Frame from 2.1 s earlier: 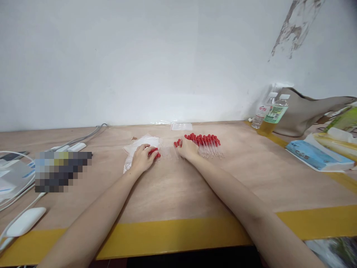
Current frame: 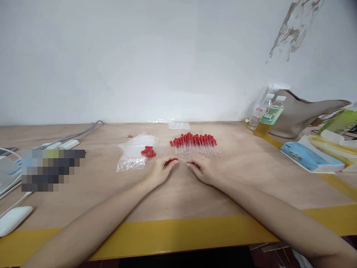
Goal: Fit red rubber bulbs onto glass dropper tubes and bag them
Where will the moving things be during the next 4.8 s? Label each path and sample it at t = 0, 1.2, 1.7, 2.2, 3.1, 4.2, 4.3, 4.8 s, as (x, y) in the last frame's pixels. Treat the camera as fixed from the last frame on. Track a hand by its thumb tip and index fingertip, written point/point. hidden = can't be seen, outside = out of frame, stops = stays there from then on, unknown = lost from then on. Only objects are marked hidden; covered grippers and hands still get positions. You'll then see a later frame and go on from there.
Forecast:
red rubber bulb: (173, 159) (176, 167) (179, 169) (176, 166) (181, 137) hidden hidden hidden
clear glass dropper tube: (186, 162) (186, 166) (185, 169) (187, 166) (181, 146) hidden hidden hidden
red rubber bulb: hidden hidden hidden hidden hidden (146, 150) (146, 150) (173, 159)
clear glass dropper tube: hidden hidden hidden hidden hidden (176, 149) (185, 149) (193, 156)
left hand: (177, 161)/(179, 160) (181, 168)/(183, 166) (182, 170)/(184, 169) (179, 168)/(181, 165) (149, 150)/(151, 148) (146, 150)/(148, 151) (145, 148)/(147, 149) (174, 163)/(177, 156)
right hand: (190, 165)/(187, 165) (189, 167)/(186, 167) (186, 168)/(186, 172) (188, 165)/(186, 168) (179, 143)/(180, 140) (177, 150)/(179, 156) (186, 153)/(188, 156) (200, 159)/(194, 158)

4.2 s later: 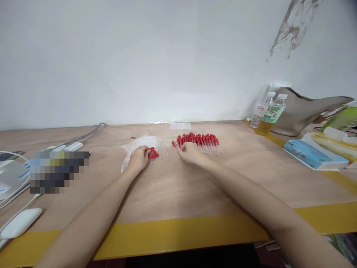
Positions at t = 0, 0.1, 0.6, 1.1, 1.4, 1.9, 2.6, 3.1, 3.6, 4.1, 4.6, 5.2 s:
red rubber bulb: (149, 151) (149, 151) (176, 159) (179, 160) (174, 162) (178, 160) (180, 165) (182, 168) (181, 165) (183, 168) (188, 154) (199, 137)
clear glass dropper tube: (179, 149) (187, 149) (196, 156) (192, 158) (189, 164) (191, 161) (191, 165) (192, 167) (191, 165) (191, 168) (199, 155) hidden
left hand: (149, 150)/(151, 151) (148, 149)/(150, 150) (178, 163)/(180, 157) (182, 163)/(183, 159) (182, 160)/(183, 161) (181, 162)/(181, 160) (183, 166)/(185, 170) (185, 170)/(186, 169) (183, 167)/(185, 163) (186, 170)/(186, 170) (172, 162)/(171, 150) (157, 153)/(155, 150)
right hand: (179, 150)/(182, 156) (188, 153)/(190, 156) (202, 159)/(197, 158) (197, 160)/(193, 162) (194, 165)/(191, 167) (196, 163)/(193, 163) (196, 165)/(192, 167) (198, 167)/(194, 168) (197, 165)/(191, 164) (193, 168)/(191, 170) (202, 156)/(201, 159) (197, 139)/(197, 140)

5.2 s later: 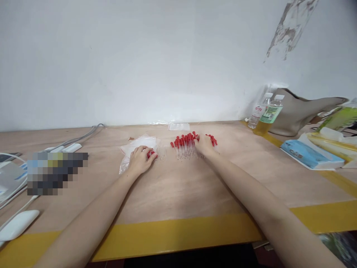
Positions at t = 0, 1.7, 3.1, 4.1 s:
red rubber bulb: hidden (150, 148) (180, 168) (182, 170)
clear glass dropper tube: hidden (168, 149) (188, 167) (188, 168)
left hand: (155, 153)/(154, 151) (151, 151)/(152, 150) (183, 170)/(185, 169) (184, 172)/(185, 171)
right hand: (196, 140)/(196, 141) (169, 150)/(169, 152) (195, 166)/(187, 165) (188, 171)/(188, 171)

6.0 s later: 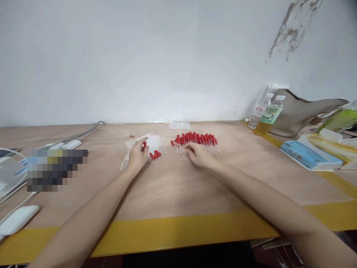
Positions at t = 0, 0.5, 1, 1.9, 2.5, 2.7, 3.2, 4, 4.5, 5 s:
red rubber bulb: (144, 145) (175, 160) (177, 162) (178, 168) (182, 141) (177, 137) hidden hidden hidden hidden
clear glass dropper tube: (182, 147) (190, 158) (187, 162) (187, 167) (188, 146) hidden hidden hidden hidden hidden
red rubber bulb: hidden hidden hidden hidden hidden hidden (157, 153) (158, 148) (178, 161) (177, 162)
clear glass dropper tube: hidden hidden hidden hidden hidden hidden (165, 150) (190, 151) (190, 159) (189, 163)
left hand: (148, 146)/(148, 139) (178, 162)/(180, 159) (180, 164)/(182, 162) (182, 169)/(182, 169) (151, 149)/(151, 147) (152, 151)/(150, 152) (159, 154)/(160, 150) (160, 151)/(161, 147) (181, 164)/(178, 158) (181, 164)/(182, 161)
right hand: (187, 149)/(183, 149) (195, 160)/(192, 160) (192, 163)/(187, 164) (189, 166)/(189, 169) (181, 146)/(183, 150) (174, 143)/(176, 145) (167, 148)/(170, 148) (192, 152)/(189, 151) (195, 161)/(192, 161) (192, 165)/(191, 167)

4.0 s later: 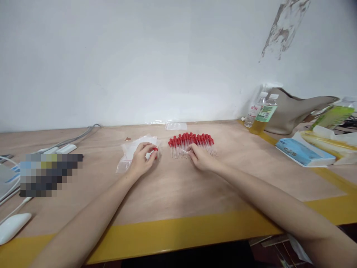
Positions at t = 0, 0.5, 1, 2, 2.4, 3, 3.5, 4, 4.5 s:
red rubber bulb: (155, 150) (174, 162) (174, 163) (176, 172) (176, 168) (198, 138) hidden hidden hidden
clear glass dropper tube: (186, 152) (187, 160) (186, 164) (186, 171) (187, 168) hidden hidden hidden hidden
red rubber bulb: hidden hidden hidden hidden hidden hidden (153, 157) (151, 155) (173, 162)
clear glass dropper tube: hidden hidden hidden hidden hidden hidden (159, 152) (171, 148) (190, 160)
left hand: (156, 152)/(157, 148) (178, 166)/(175, 159) (178, 165)/(179, 162) (181, 174)/(181, 174) (178, 170)/(179, 162) (159, 158)/(155, 154) (152, 159)/(158, 155) (149, 158)/(153, 150) (175, 165)/(176, 159)
right hand: (189, 153)/(186, 151) (191, 162)/(189, 162) (189, 166)/(188, 168) (187, 170)/(190, 174) (187, 167)/(189, 171) (194, 139)/(197, 141) (158, 154)/(160, 150) (174, 152)/(173, 150) (193, 162)/(190, 163)

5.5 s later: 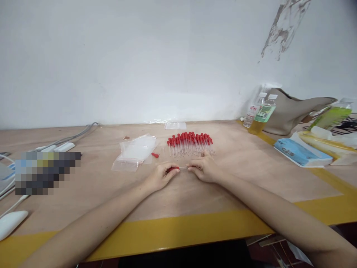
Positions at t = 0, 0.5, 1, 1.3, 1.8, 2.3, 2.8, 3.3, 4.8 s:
red rubber bulb: (174, 169) (175, 171) (186, 147) (205, 138) hidden hidden hidden hidden hidden
clear glass dropper tube: (185, 168) (184, 171) (195, 152) (209, 146) hidden hidden hidden hidden hidden
red rubber bulb: (155, 155) (155, 155) (155, 155) (155, 155) (156, 155) (153, 153) (166, 156) (171, 160) (175, 170)
clear glass dropper tube: hidden hidden hidden hidden (165, 153) (161, 152) (188, 156) (184, 161) (184, 170)
left hand: (178, 171)/(179, 171) (179, 173)/(180, 173) (166, 160)/(166, 151) (156, 156)/(155, 152) (158, 156)/(159, 154) (155, 155)/(157, 152) (167, 157)/(167, 153) (175, 163)/(171, 161) (179, 172)/(180, 172)
right hand: (190, 168)/(188, 170) (186, 169)/(189, 174) (194, 152)/(196, 157) (202, 139)/(202, 142) (170, 149)/(174, 148) (162, 152)/(164, 154) (194, 159)/(190, 155) (189, 162)/(186, 162) (186, 169)/(186, 174)

